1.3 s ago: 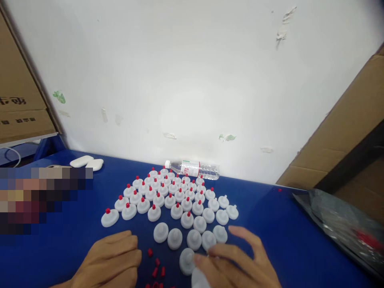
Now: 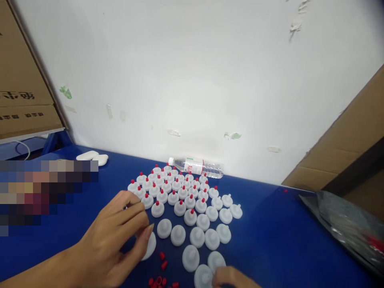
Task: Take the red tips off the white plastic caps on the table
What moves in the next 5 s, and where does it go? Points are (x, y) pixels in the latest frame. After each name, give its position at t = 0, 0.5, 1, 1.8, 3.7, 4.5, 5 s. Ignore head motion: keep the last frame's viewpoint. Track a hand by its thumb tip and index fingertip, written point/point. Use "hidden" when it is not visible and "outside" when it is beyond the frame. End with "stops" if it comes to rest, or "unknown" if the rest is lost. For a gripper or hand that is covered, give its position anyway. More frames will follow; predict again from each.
white plastic cap: (148, 245) (156, 224) (154, 224) (150, 223) stops
left hand: (144, 223)/(142, 243) (154, 213)/(154, 223) (153, 213)/(152, 223) (153, 215)/(159, 216) (148, 253)/(145, 281) outside/(172, 283) (150, 209)/(157, 214)

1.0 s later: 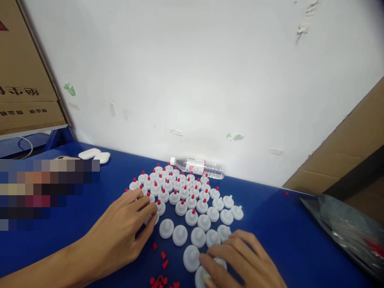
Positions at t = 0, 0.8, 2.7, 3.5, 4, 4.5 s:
left hand: (155, 211)/(153, 222) (155, 214)/(161, 215) (150, 251)/(147, 280) outside/(174, 283) (153, 208)/(159, 213) (154, 209)/(163, 208)

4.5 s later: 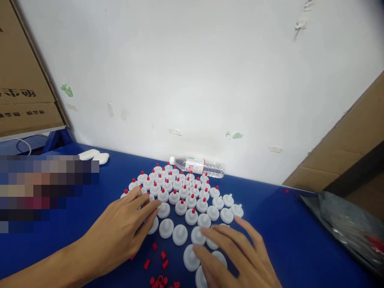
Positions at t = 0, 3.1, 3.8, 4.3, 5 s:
left hand: (153, 209)/(162, 208) (164, 244)/(172, 255) unknown
right hand: (210, 254)/(194, 248) (207, 222)/(198, 201) unknown

